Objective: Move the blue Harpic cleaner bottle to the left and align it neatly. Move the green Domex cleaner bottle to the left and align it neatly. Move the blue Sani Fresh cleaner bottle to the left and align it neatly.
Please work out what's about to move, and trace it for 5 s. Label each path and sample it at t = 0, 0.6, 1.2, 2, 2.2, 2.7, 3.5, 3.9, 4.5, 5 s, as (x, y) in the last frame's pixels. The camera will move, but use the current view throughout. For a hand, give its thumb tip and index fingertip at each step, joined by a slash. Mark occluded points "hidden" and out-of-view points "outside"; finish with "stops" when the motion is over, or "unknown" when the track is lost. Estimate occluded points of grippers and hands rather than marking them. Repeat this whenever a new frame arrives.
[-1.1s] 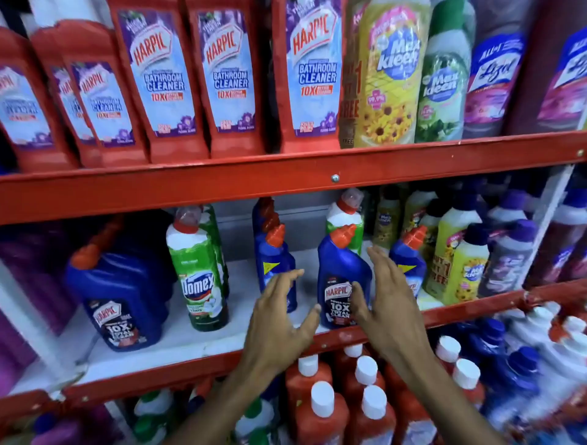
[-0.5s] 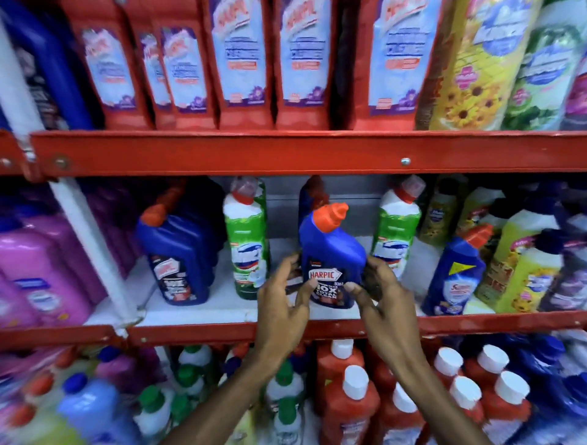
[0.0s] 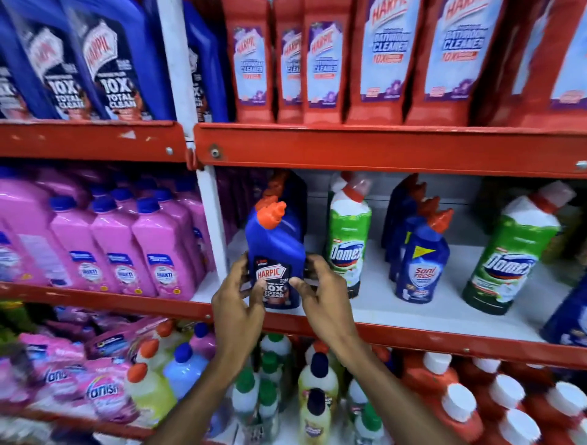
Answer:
blue Harpic cleaner bottle: (274, 257) (286, 265) stops
green Domex cleaner bottle: (509, 254) (509, 254) (509, 254) (497, 263) (423, 252) (352, 254) (355, 259) stops
blue Sani Fresh cleaner bottle: (571, 317) (571, 317) (571, 317) (571, 317) (571, 317) (571, 317) (571, 317) outside (447, 276) (431, 282)
left hand: (263, 278)/(253, 248) (326, 283)/(309, 247) (469, 300)/(474, 259) (468, 289)/(460, 257) (410, 287)/(394, 251) (340, 287)/(336, 254) (498, 331)/(501, 280) (581, 333)/(563, 291) (437, 301)/(428, 273) (429, 284)/(393, 262)
right hand: (290, 274)/(297, 259) (374, 285)/(389, 249) (505, 301)/(540, 269) (500, 301)/(510, 274) (436, 293)/(440, 265) (365, 292)/(364, 269) (571, 333)/outside outside (455, 313)/(452, 285) (458, 287)/(452, 269)

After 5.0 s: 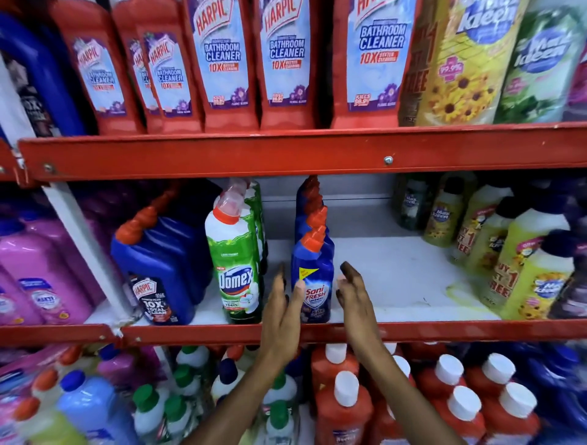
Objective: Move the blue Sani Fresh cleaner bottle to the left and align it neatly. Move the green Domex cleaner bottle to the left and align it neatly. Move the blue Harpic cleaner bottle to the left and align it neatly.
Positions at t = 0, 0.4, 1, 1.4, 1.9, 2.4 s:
left hand: (302, 280)/(285, 261) (310, 264)/(319, 263) (211, 301)/(213, 281) (224, 284)/(232, 267) (217, 281)/(226, 264) (128, 291)/(123, 269)
right hand: (339, 280)/(340, 262) (344, 269)/(321, 269) (274, 291)/(268, 271) (252, 273)/(242, 271) (252, 272)/(242, 270) (173, 290)/(185, 268)

